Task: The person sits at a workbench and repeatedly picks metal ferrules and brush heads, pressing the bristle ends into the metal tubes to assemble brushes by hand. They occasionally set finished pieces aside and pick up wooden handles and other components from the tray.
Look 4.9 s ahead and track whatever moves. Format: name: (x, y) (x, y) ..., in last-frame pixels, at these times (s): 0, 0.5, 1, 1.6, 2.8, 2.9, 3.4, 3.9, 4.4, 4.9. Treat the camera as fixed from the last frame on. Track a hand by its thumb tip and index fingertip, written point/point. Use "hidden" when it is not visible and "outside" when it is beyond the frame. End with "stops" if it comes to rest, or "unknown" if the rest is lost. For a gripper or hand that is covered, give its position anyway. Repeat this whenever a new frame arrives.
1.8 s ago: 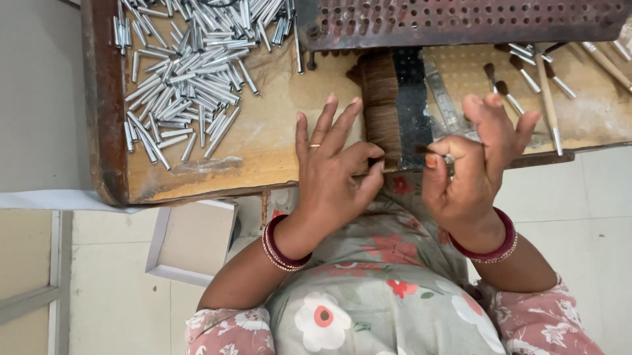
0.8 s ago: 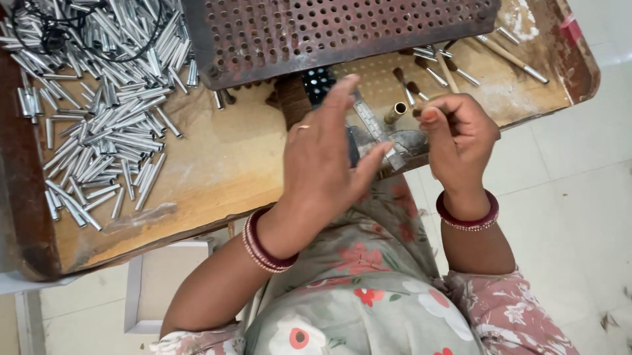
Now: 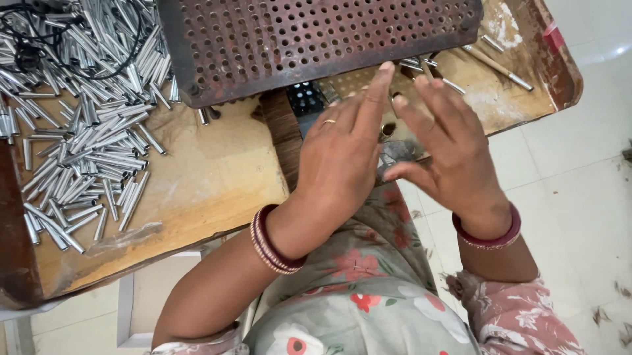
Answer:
brass tube mould: (386, 131) (395, 129) (401, 128) (394, 122) (389, 125) stops
tuft of brown bristles: hidden hidden hidden (392, 118) (395, 181) (392, 187) (380, 196) (410, 171) (404, 181) (386, 207)
left hand: (377, 144)/(382, 64) (324, 207)/(275, 130) (311, 189)/(261, 130) (239, 173)/(240, 178) (381, 183)/(381, 182) (381, 185)/(379, 190) (369, 204)/(371, 206) (165, 150)/(168, 146) (172, 120)/(169, 100) (346, 212)/(353, 200)
right hand: (383, 172)/(404, 102) (385, 142)/(411, 99) (387, 129)/(403, 119) (376, 133)/(394, 126) (417, 184)/(410, 174) (412, 188)/(405, 182) (376, 196)/(386, 189) (415, 172)/(422, 162) (408, 176)/(413, 170) (405, 204)/(395, 195)

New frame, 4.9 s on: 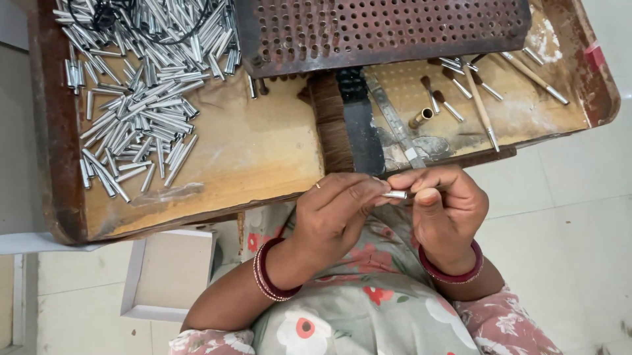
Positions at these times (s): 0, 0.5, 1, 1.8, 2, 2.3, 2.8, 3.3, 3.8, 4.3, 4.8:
wooden stick with metal tip: (480, 106) (480, 106) (480, 106) (480, 106) (480, 106) (486, 97) (408, 198) (395, 188) (474, 105) stops
silver metal ferrule: (394, 195) (394, 200) (384, 199) (404, 185) (375, 178) (332, 166) (325, 158) (334, 166) (384, 205) (389, 214) (378, 213)
tuft of brown bristles: (411, 196) (407, 201) (397, 199) hidden hidden hidden hidden (316, 157) (370, 195) (376, 194) (381, 194)
left hand: (371, 197)/(382, 183) (370, 204)/(379, 189) (367, 198)/(367, 188) (305, 168)/(312, 150) (345, 179)/(348, 165) (336, 171)/(336, 164) (323, 162)/(325, 156) (336, 173)/(337, 168) (379, 207)/(380, 200) (371, 199)/(372, 196) (355, 193)/(359, 196)
right hand: (431, 193)/(419, 186) (400, 206)/(410, 192) (395, 204)/(410, 184) (411, 188)/(418, 178) (382, 188)/(391, 179) (482, 107)/(498, 102) (426, 204)/(441, 195) (415, 189)/(422, 183) (389, 221)/(395, 188) (383, 219)/(391, 202) (378, 220)/(386, 208)

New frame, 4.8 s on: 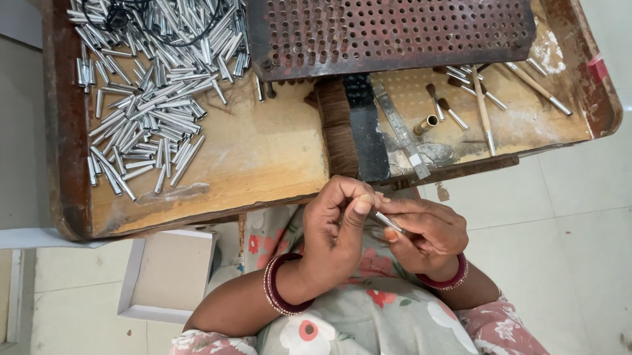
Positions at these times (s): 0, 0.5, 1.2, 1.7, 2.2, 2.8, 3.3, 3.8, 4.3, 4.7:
silver metal ferrule: (388, 222) (401, 216) (430, 199) (467, 166) (459, 100) stops
tuft of brown bristles: (392, 202) (396, 202) (423, 186) (457, 153) (443, 86) stops
tuft of brown bristles: hidden hidden hidden hidden hidden hidden (351, 178) (390, 196) (456, 152) hidden
left hand: (365, 200)/(368, 204) (404, 223)/(398, 222) (403, 240)/(394, 219) (406, 232)/(395, 219) (367, 199)/(334, 137) (330, 188)/(319, 154) (347, 185)/(344, 175) (388, 200)/(382, 203) (353, 159)/(355, 160) (430, 140)/(454, 76)
right hand: (386, 228)/(394, 216) (394, 240)/(403, 231) (439, 204)/(437, 197) (472, 170)/(477, 165) (380, 186)/(387, 178) (351, 174)/(358, 172) (359, 173)/(370, 172) (396, 198)/(410, 198) (479, 160)/(474, 154) (452, 127)/(453, 130)

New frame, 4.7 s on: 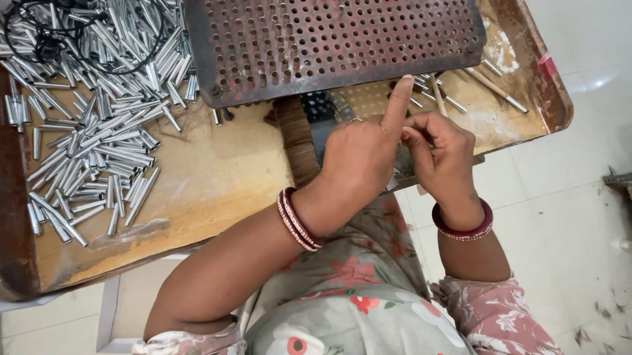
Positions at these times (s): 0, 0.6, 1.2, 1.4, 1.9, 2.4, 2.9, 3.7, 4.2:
brass tube mould: (389, 130) (389, 130) (400, 121) (399, 124) (388, 124) (383, 130) stops
tuft of brown bristles: hidden hidden (402, 119) (402, 121) (404, 125) (406, 129) (393, 184) (411, 186) (408, 175)
left hand: (390, 136)/(401, 72) (365, 148)/(356, 72) (260, 157)/(265, 166) (260, 159)/(256, 156) (261, 161)/(236, 147) (318, 170)/(304, 153) (382, 188)/(382, 185) (265, 148)/(269, 133) (173, 110)/(175, 96)
right hand: (408, 121)/(410, 124) (384, 171)/(417, 101) (383, 131)/(398, 122) (383, 131)/(400, 122) (383, 125)/(400, 114) (412, 122)/(413, 124) (414, 183)/(406, 177) (417, 184)/(422, 175) (416, 178)/(421, 168)

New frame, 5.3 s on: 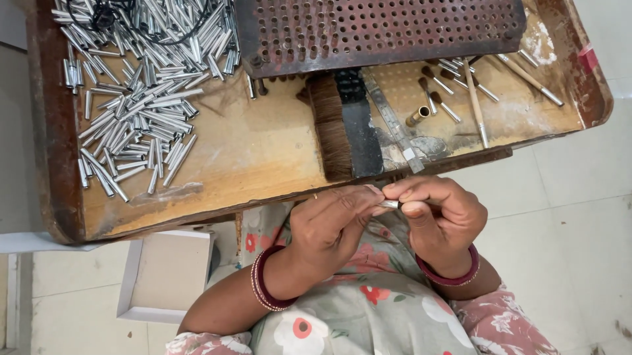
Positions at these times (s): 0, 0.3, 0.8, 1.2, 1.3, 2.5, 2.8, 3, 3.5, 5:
wooden stick with metal tip: (476, 103) (476, 103) (476, 103) (476, 103) (476, 103) (390, 193) (477, 147) (460, 101) (466, 100) (466, 100)
silver metal ferrule: (388, 203) (390, 209) (382, 206) (386, 210) (393, 211) (327, 170) (331, 172) (361, 192) (382, 213) (381, 211)
tuft of brown bristles: (402, 205) hidden hidden hidden hidden (312, 158) (313, 163) (345, 183) hidden (371, 198)
left hand: (372, 205)/(375, 194) (370, 209)/(375, 197) (368, 206)/(364, 198) (375, 211)/(375, 200) (384, 218)/(384, 207) (330, 172)/(331, 166) (334, 175)/(334, 171) (362, 197)/(364, 187) (364, 204)/(368, 199) (379, 209)/(384, 195)
right hand: (415, 203)/(412, 194) (398, 210)/(412, 199) (389, 211)/(405, 190) (405, 275)/(410, 187) (411, 251)/(419, 192) (406, 203)/(418, 198) (467, 148)/(467, 140) (447, 141)/(460, 124) (383, 219)/(389, 202) (381, 215)/(400, 212)

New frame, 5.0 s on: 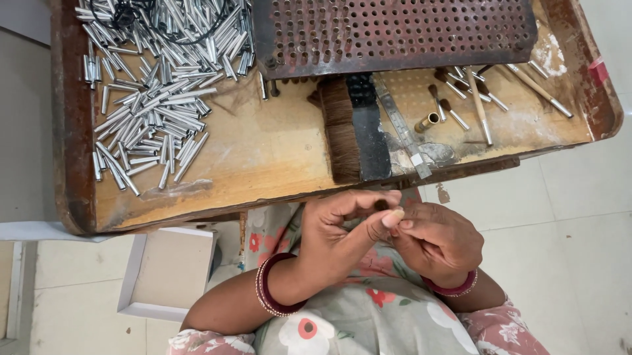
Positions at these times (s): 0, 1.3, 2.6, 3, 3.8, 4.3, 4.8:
silver metal ferrule: (391, 219) (434, 195) (473, 109) (473, 109) (473, 109) (473, 109) hidden
tuft of brown bristles: (381, 205) (427, 183) hidden hidden hidden hidden hidden
tuft of brown bristles: hidden hidden hidden (345, 181) (378, 171) (400, 203) (447, 129)
left hand: (389, 217)/(394, 203) (400, 242)/(394, 221) (357, 194)/(330, 133) (323, 182)/(309, 146) (343, 185)/(337, 164) (385, 197)/(380, 204) (439, 155)/(427, 89)
right hand: (390, 223)/(409, 220) (441, 205)/(441, 199) (376, 188)/(385, 177) (351, 175)/(353, 169) (387, 170)/(391, 163) (388, 210)/(396, 182) (460, 123)/(459, 125)

